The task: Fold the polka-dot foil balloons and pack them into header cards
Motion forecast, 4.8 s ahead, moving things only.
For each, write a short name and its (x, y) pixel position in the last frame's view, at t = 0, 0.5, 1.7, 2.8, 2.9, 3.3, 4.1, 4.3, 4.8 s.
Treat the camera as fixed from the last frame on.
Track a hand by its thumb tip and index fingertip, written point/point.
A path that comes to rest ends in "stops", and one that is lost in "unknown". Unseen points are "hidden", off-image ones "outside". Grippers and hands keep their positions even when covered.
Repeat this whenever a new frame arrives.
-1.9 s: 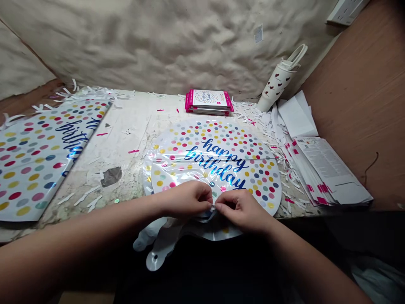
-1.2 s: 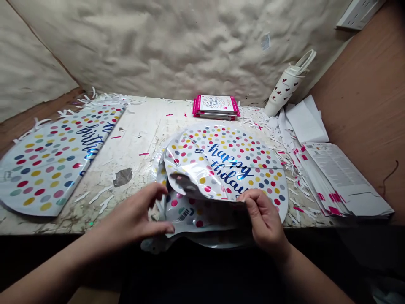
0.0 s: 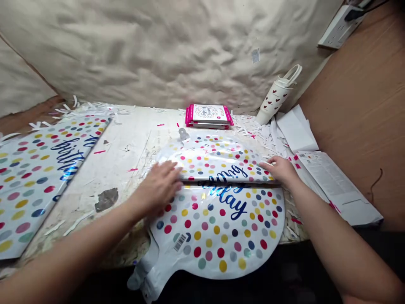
polka-dot happy birthday foil balloon: (218, 162) (217, 166) (189, 161) (202, 192) (204, 213) (212, 212) (209, 191) (211, 191) (217, 219)
left hand: (179, 181)/(180, 167) (194, 198)/(193, 179) (189, 219)/(193, 215) (143, 162)/(142, 151) (157, 163)/(160, 152) (236, 207)/(241, 187) (215, 237)/(217, 204) (213, 237)/(216, 204) (205, 225)/(222, 212)
right hand: (261, 162)/(269, 162) (261, 189)/(270, 178) (176, 190)/(161, 168) (223, 222)/(215, 223) (222, 231)/(215, 232) (243, 239)/(231, 234) (237, 199)/(237, 184) (232, 213)/(222, 199) (244, 224)/(256, 196)

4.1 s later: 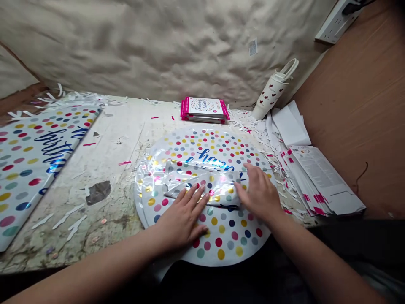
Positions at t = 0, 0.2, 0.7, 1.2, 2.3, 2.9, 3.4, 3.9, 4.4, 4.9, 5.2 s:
polka-dot happy birthday foil balloon: (204, 184) (205, 184) (211, 211) (216, 204) (204, 177) (219, 212) (246, 182) (242, 191) (233, 197) hidden hidden
white and pink header card sleeve: (325, 178) (325, 178) (325, 178) (325, 178) (344, 179) (231, 184) (200, 208) (198, 218) (199, 219) (228, 189) (225, 221)
left hand: (209, 228)/(211, 196) (207, 228)/(210, 197) (199, 217)/(216, 204) (195, 211)/(200, 212) (203, 179)/(201, 176) (214, 199)/(217, 200) (192, 218)/(186, 221) (223, 196)/(223, 193) (224, 194)/(225, 192) (218, 172)/(206, 139) (208, 194)/(203, 203)
right hand: (231, 192)/(231, 177) (225, 205)/(217, 191) (237, 215)/(249, 188) (226, 208)/(220, 208) (281, 162)/(297, 148) (228, 222)/(219, 215) (251, 183)/(249, 182) (245, 194)/(242, 193) (229, 189)/(230, 192) (243, 180)/(241, 157) (238, 166)/(234, 166)

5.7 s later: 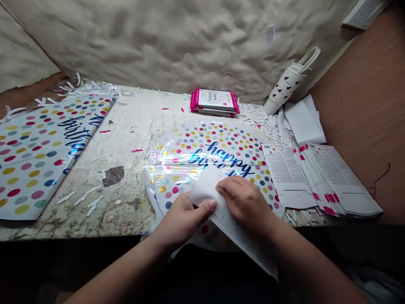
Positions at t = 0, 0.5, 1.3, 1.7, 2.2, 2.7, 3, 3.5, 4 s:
white and pink header card sleeve: (231, 215) (231, 214) (235, 200) (237, 193) (231, 182) (205, 186) (205, 177) (207, 177) (208, 174)
left hand: (219, 202)/(213, 211) (221, 202)/(214, 218) (218, 200)/(215, 210) (230, 205)/(227, 214) (228, 204)/(224, 193) (186, 222)/(199, 213) (200, 208)/(196, 213) (201, 214)/(198, 218) (183, 185)/(181, 186)
right hand: (225, 190)/(217, 192) (229, 191)/(221, 193) (287, 173)/(281, 169) (230, 205)/(218, 202) (245, 209)/(245, 176) (222, 217)/(212, 211) (217, 210)/(217, 212) (222, 214)/(216, 215) (216, 202)/(203, 192)

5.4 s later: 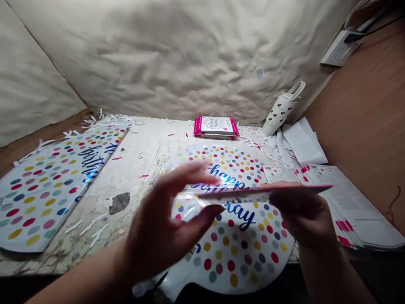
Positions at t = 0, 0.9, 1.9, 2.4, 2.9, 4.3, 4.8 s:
polka-dot happy birthday foil balloon: (229, 209) (229, 209) (223, 201) (227, 204) (227, 201) (220, 194) (221, 204)
white and pink header card sleeve: (263, 193) (214, 123) stops
white and pink header card sleeve: (282, 176) (292, 189) (352, 203) stops
left hand: (220, 219)/(219, 171) (235, 168)/(238, 164) (228, 278)/(231, 284) (229, 268)/(228, 272) unknown
right hand: (269, 199)/(270, 188) (284, 212)/(286, 188) (255, 201)/(250, 183) (313, 284)/(298, 245) (258, 253)/(248, 253) (242, 214)/(243, 221) (281, 244)/(268, 216)

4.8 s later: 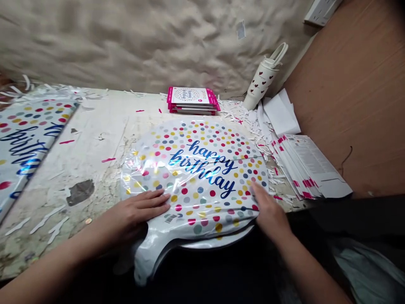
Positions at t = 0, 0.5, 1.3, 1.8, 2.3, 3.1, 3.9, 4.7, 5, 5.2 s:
polka-dot happy birthday foil balloon: (199, 179) (204, 153) (199, 147) (198, 148) (172, 151) (176, 124) (190, 195) (194, 170) stops
left hand: (148, 214)/(174, 206) (148, 163)/(151, 169) (188, 184)/(178, 161) (215, 188)/(204, 161) unknown
right hand: (257, 206)/(247, 185) (257, 155)/(253, 160) (246, 164)/(246, 152) (245, 134)/(248, 123) (165, 179)/(146, 165) (188, 128)/(186, 130) (220, 211)/(207, 208) (223, 164)/(224, 171) (204, 180)/(207, 161) (209, 187)/(219, 165)

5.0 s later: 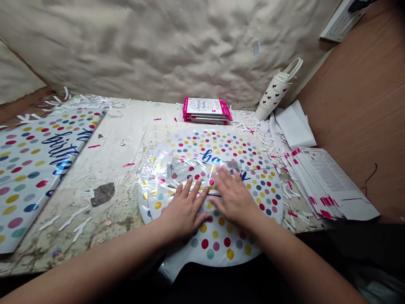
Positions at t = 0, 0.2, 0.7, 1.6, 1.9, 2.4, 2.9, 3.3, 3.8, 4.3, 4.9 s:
polka-dot happy birthday foil balloon: (206, 176) (207, 178) (210, 196) (211, 186) (208, 185) (207, 179) (217, 192) (226, 203) (227, 206) (253, 180) (249, 197)
white and pink header card sleeve: (335, 182) (335, 182) (335, 182) (335, 182) (335, 182) (349, 181) (229, 198) (203, 221) (203, 221) (210, 211) (204, 223)
left hand: (209, 215)/(208, 189) (210, 217)/(207, 188) (193, 208)/(204, 187) (203, 187)/(193, 195) (199, 180)/(191, 186) (205, 181)/(205, 176) unknown
right hand: (217, 191)/(220, 172) (221, 198)/(232, 175) (228, 221)/(218, 210) (225, 177)/(223, 177) (202, 191)/(204, 172) (284, 162)/(303, 149) (226, 217)/(213, 207) (236, 207)/(233, 205) (247, 201)/(234, 195) (260, 180)/(259, 176) (248, 200)/(244, 193)

